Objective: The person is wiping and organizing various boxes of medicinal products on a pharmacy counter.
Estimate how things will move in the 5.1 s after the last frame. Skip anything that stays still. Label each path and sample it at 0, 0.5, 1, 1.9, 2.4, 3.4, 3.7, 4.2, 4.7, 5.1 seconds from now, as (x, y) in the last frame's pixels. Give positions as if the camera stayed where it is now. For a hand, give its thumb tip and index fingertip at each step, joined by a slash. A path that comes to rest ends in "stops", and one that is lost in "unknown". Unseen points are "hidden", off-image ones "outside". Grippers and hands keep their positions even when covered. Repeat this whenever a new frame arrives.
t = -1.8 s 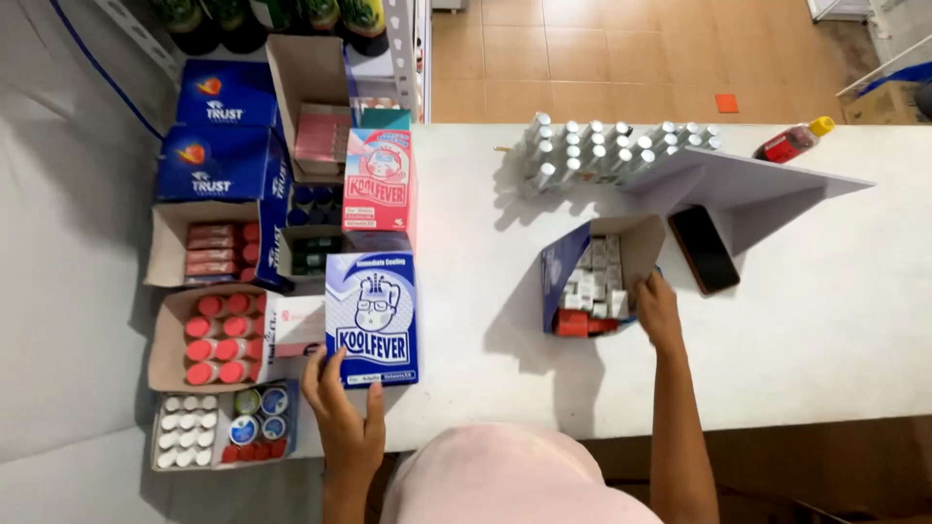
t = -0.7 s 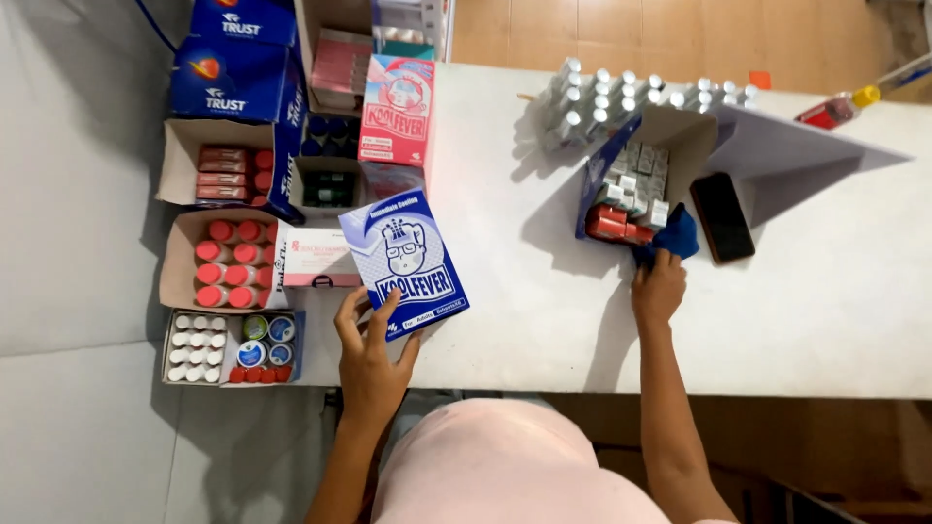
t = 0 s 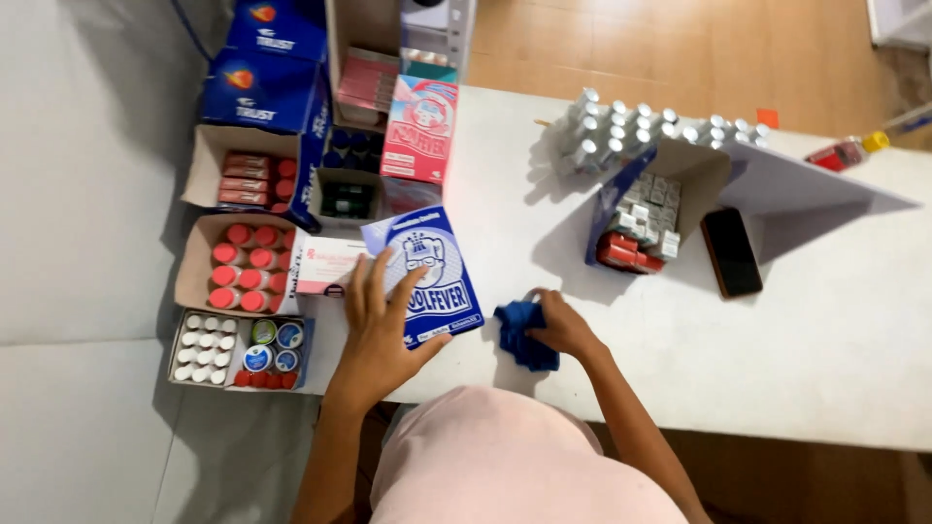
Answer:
blue and white KoolFever carton: (424, 277) (405, 280) (408, 300) (519, 254) (526, 245) (523, 263) (524, 279) (526, 267) stops
blue cloth: (524, 333) (546, 360) stops
left hand: (448, 339)/(418, 270) (443, 343)/(400, 265) (465, 343)/(358, 342) (536, 305)/(463, 260) (538, 305)/(469, 255) (496, 322)/(497, 297) (466, 303)/(483, 280) (494, 291)/(481, 230) (495, 298)/(481, 239) (489, 292)/(476, 235)
right hand: (531, 329)/(542, 284) (460, 312)/(455, 251) (409, 347)/(412, 284) (502, 307)/(534, 236) (507, 298)/(487, 211) (541, 320)/(532, 291) (534, 327)/(557, 275) (544, 304)/(573, 239) (513, 291)/(510, 219) (494, 289)/(497, 206)

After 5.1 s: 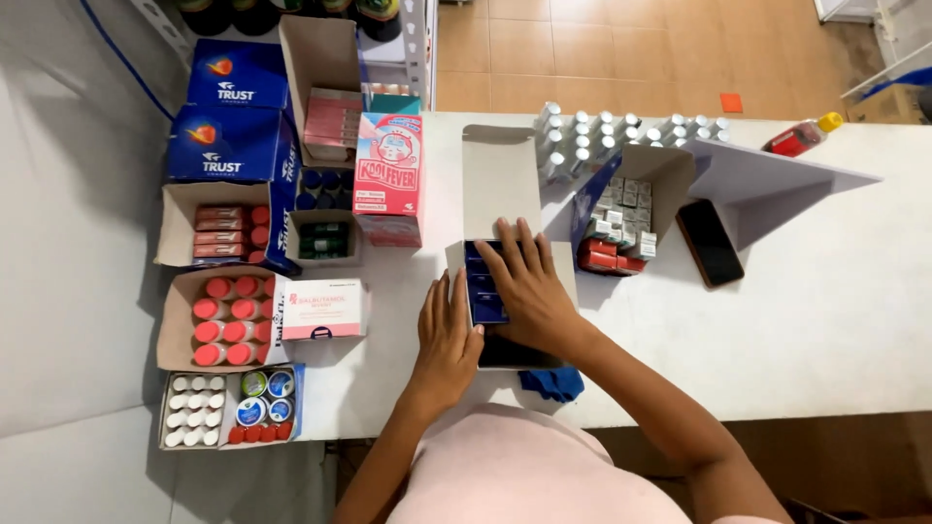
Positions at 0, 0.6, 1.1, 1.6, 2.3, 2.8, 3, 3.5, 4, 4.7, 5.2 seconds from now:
blue and white KoolFever carton: (508, 295) (509, 301) (499, 319) (406, 337) (394, 354) stops
blue KoolFever pack: (488, 310) (486, 340) (481, 419) (650, 409) (578, 311) (648, 472) outside outside outside outside outside
blue KoolFever pack: (484, 287) (483, 318) (480, 356) (644, 328) (497, 291) stops
blue KoolFever pack: (479, 268) (479, 282) (479, 300) (640, 263) (483, 238) stops
blue KoolFever pack: (476, 252) (476, 265) (476, 285) (646, 238) (563, 325) stops
left hand: (480, 327)/(460, 271) (474, 332)/(453, 269) (458, 343)/(426, 280) (350, 357)/(333, 316) (363, 373)/(321, 333) (574, 489)/(569, 397) (535, 433)/(571, 442) (517, 476)/(576, 441) outside/(589, 405) outside/(623, 398) outside/(641, 458)
right hand: (484, 322)/(477, 241) (495, 333)/(480, 247) (497, 347)/(486, 269) (701, 379)/(772, 284) (599, 335)/(609, 328) (683, 394)/(689, 363) (654, 430)/(644, 388) (683, 473)/(604, 382) (608, 497)/(658, 455) (632, 522)/(668, 461) outside/(663, 502)

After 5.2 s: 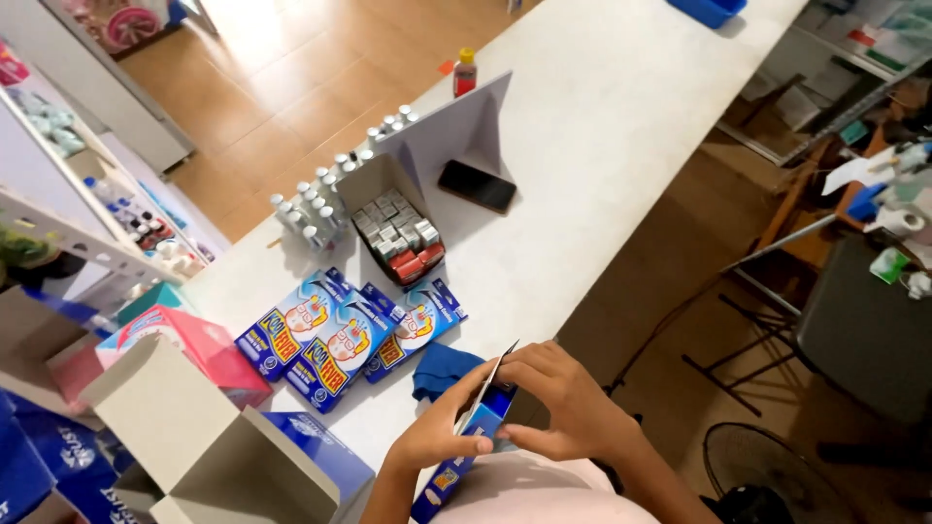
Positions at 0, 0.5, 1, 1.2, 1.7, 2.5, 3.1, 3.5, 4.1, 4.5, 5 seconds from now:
blue cloth: (441, 373) (441, 373) (441, 373) (441, 373) (449, 366) (474, 355) (469, 355) (506, 334) (521, 348) (479, 392) (456, 375)
blue KoolFever pack: (466, 434) (468, 425) (458, 398) (456, 399) (407, 392) (425, 380) (434, 410) (435, 408) (434, 383) (455, 378) (440, 366)
left hand: (488, 446)/(500, 362) (488, 444)/(507, 356) (445, 401)/(481, 352) (454, 388)/(479, 363) (363, 356)/(392, 341) (367, 349)/(396, 328) (366, 382)/(413, 359) (404, 386)/(428, 372) (404, 364)/(411, 350) (436, 358)/(444, 349) (429, 351)/(441, 337)
right hand: (507, 433)/(498, 382) (521, 418)/(511, 377) (531, 412)/(537, 316) (518, 432)/(496, 332) (453, 366)/(463, 329) (503, 319)/(522, 260) (466, 373)/(461, 349) (538, 302)/(506, 297) (538, 335)/(527, 317) (480, 382)/(465, 343) (433, 408)/(440, 333)

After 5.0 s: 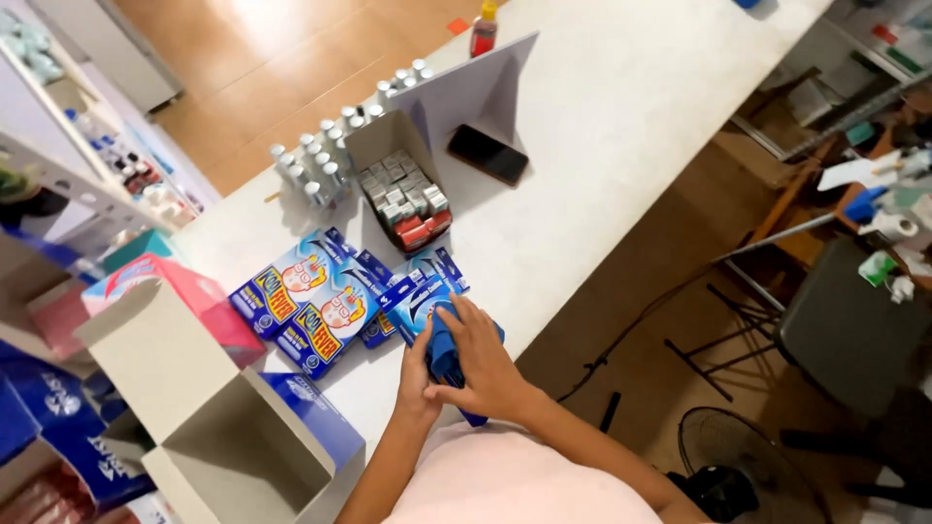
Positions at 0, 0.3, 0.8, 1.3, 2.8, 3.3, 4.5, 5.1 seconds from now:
blue cloth: (454, 349) (464, 317) (457, 342) (457, 373) (551, 347) (582, 332) (566, 335) (532, 288)
blue KoolFever pack: (437, 338) (450, 341) (440, 315) (434, 325) (475, 343) (400, 282) (484, 357) (486, 360)
left hand: (426, 322)/(439, 308) (431, 308)/(447, 293) (410, 292)/(424, 281) (403, 311)/(400, 287) (457, 332)/(450, 300) (371, 274)/(387, 259) (452, 316)/(451, 299) (460, 331)/(467, 314)
right hand: (429, 381)/(442, 306) (471, 337)/(452, 285) (457, 362)/(454, 311) (438, 389)/(438, 359) (520, 342)/(542, 319) (549, 330)/(567, 301) (513, 346)/(525, 318) (496, 311)/(503, 274)

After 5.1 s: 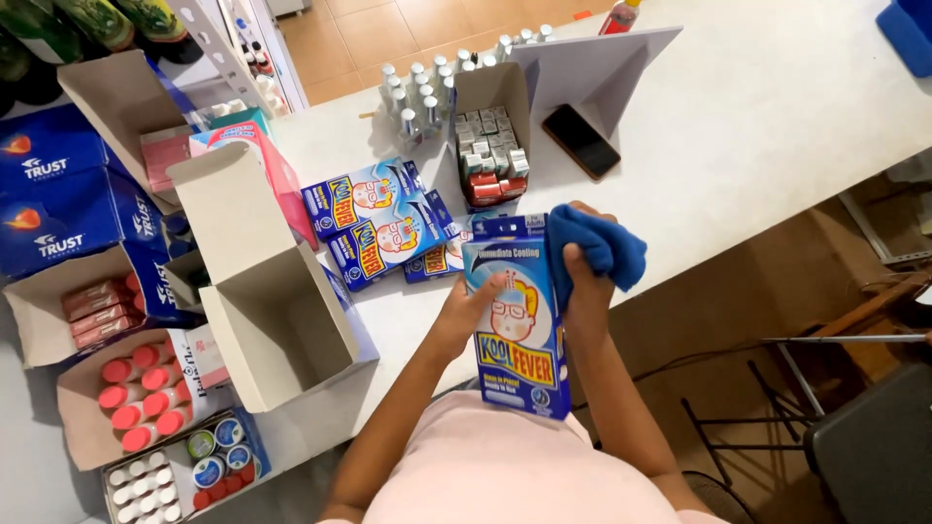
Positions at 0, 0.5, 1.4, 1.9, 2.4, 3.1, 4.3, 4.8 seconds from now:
blue and white KoolFever carton: (284, 320) (284, 320) (284, 320) (284, 320) (284, 320) (284, 320) (305, 316) (299, 309)
blue cloth: (597, 247) (563, 254) (490, 289) (491, 295) (559, 245) (449, 344) (398, 365) (411, 363)
blue KoolFever pack: (517, 316) (522, 321) (467, 248) (432, 208) (471, 260) (391, 317) (226, 260) (239, 271)
left hand: (505, 278)/(514, 269) (511, 315)/(483, 248) (423, 230)/(462, 225) (380, 194)/(424, 176) (445, 282)/(432, 253) (406, 319)/(381, 280) (230, 299)/(216, 288) (236, 301)/(149, 254)
right hand: (554, 259)/(572, 229) (528, 251)/(535, 227) (474, 281)/(474, 261) (473, 303)/(466, 273) (547, 265)/(541, 229) (416, 362)/(435, 309) (416, 362)/(377, 357) (427, 364)/(390, 353)

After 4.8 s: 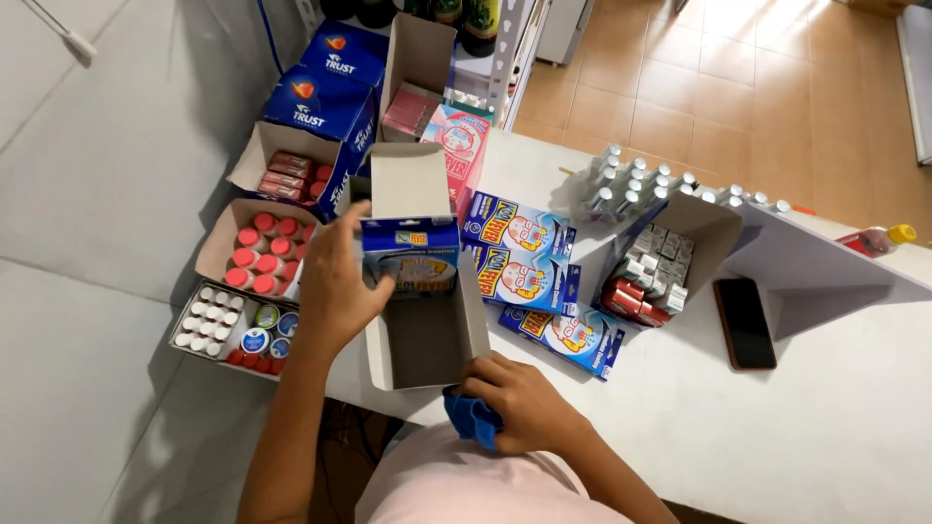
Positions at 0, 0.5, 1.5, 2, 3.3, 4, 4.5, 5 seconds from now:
blue cloth: (472, 416) (460, 415) (659, 405) (688, 396) (684, 437) (686, 442) (643, 406) (623, 415)
blue KoolFever pack: (411, 256) (428, 271) stops
blue KoolFever pack: (521, 281) (521, 281) (494, 266) (644, 302) (610, 341) (647, 383) (596, 342) (582, 384)
left hand: (386, 272)/(364, 204) (415, 304)/(415, 232) (537, 319)/(569, 278) (607, 345)/(656, 245) (584, 376)/(589, 299) (628, 412)/(672, 386) (570, 347)/(605, 317) (554, 360)/(570, 350)
right hand: (484, 427)/(462, 395) (463, 436)/(454, 395) (634, 391)/(650, 372) (646, 379)/(681, 358) (682, 447)/(686, 364) (612, 419)/(630, 368) (602, 404)/(619, 386) (595, 420)/(602, 384)

